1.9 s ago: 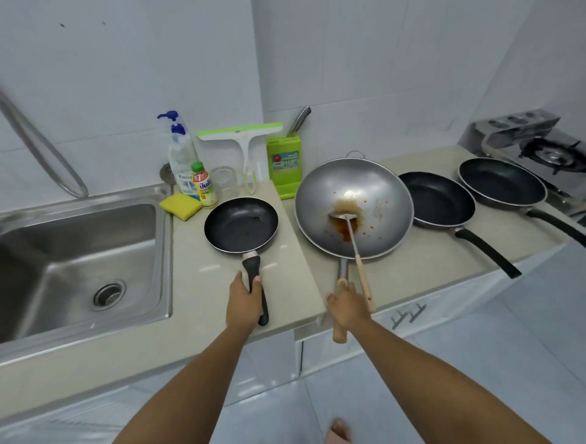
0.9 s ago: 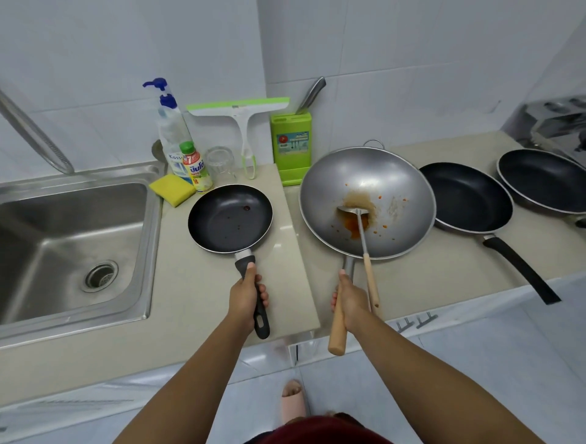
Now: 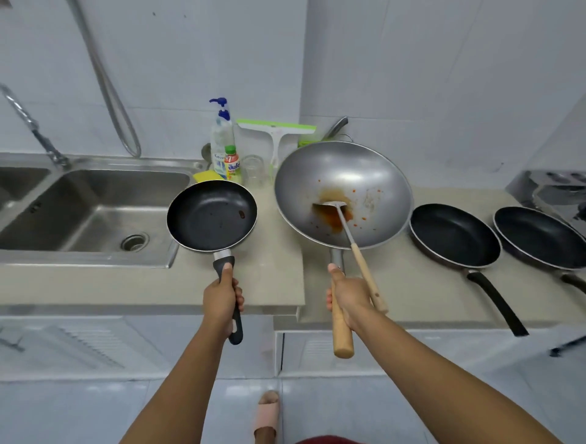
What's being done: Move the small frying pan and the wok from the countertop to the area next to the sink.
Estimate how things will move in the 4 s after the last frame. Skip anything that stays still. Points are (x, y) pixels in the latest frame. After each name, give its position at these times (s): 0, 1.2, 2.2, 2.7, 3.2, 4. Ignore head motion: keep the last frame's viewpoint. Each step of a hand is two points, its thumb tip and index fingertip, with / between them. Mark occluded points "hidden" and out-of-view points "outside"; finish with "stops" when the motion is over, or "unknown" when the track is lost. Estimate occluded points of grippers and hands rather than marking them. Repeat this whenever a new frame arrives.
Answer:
small black frying pan: (211, 216) outside outside outside outside outside
steel wok with spatula: (343, 194) outside outside outside outside outside
left hand: (229, 265)/(237, 286) outside outside outside outside outside
right hand: (332, 263)/(329, 285) outside outside outside outside outside

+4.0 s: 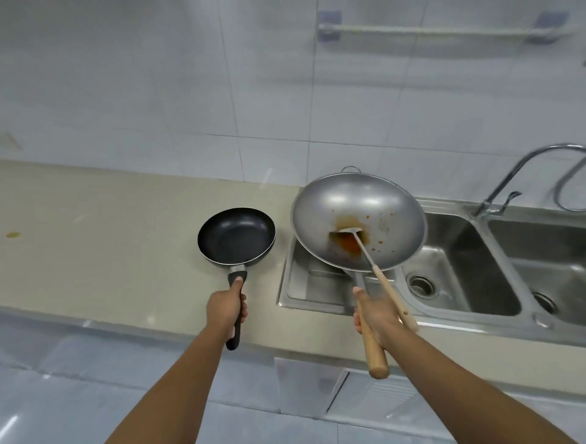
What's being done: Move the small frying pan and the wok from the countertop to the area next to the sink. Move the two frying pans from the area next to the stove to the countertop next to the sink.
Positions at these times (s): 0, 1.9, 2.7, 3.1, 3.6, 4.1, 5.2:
small black frying pan: (236, 236) (251, 229) (248, 233) stops
left hand: (239, 281)/(245, 301) (239, 268)/(244, 275) (405, 298)/(401, 272) (583, 425)/(568, 385) outside outside outside
right hand: (356, 289)/(355, 307) (343, 299)/(357, 285) (447, 328)/(467, 323) outside outside outside outside

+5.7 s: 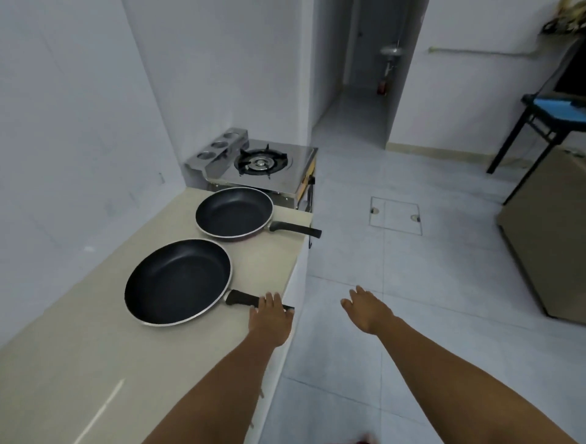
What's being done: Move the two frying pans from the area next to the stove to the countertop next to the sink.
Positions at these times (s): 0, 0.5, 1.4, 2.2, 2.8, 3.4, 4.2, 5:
large black frying pan: (179, 282) (179, 282) (182, 278) (209, 286) (270, 408) outside hidden hidden
large black frying pan: (234, 212) (234, 212) (237, 210) (237, 216) (214, 285) outside hidden hidden
left hand: (288, 308)/(273, 291) (270, 279)/(247, 274) (248, 298)/(229, 305) (274, 285)/(292, 286) (351, 370)/(363, 358) outside unknown
right hand: (344, 299)/(351, 288) (318, 236)/(319, 231) (276, 229)/(286, 233) (286, 217)/(299, 221) (289, 262)/(303, 262) (361, 436)/(374, 413) outside unknown

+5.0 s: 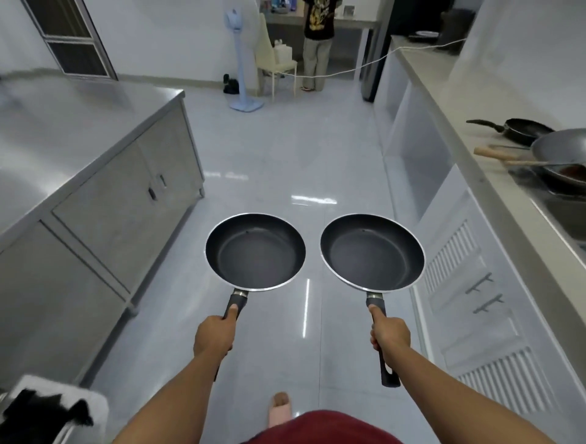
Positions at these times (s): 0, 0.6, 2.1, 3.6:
large black frying pan: (255, 252) (285, 157) (410, 57) (477, 73)
large black frying pan: (373, 253) (369, 159) (458, 66) (495, 86)
left hand: (231, 305)/(232, 334) (272, 188)/(272, 204) (388, 75)/(382, 84) (452, 83)/(442, 89)
right hand: (372, 307)/(371, 328) (368, 194)/(365, 206) (439, 89)/(430, 95) (469, 100)/(457, 102)

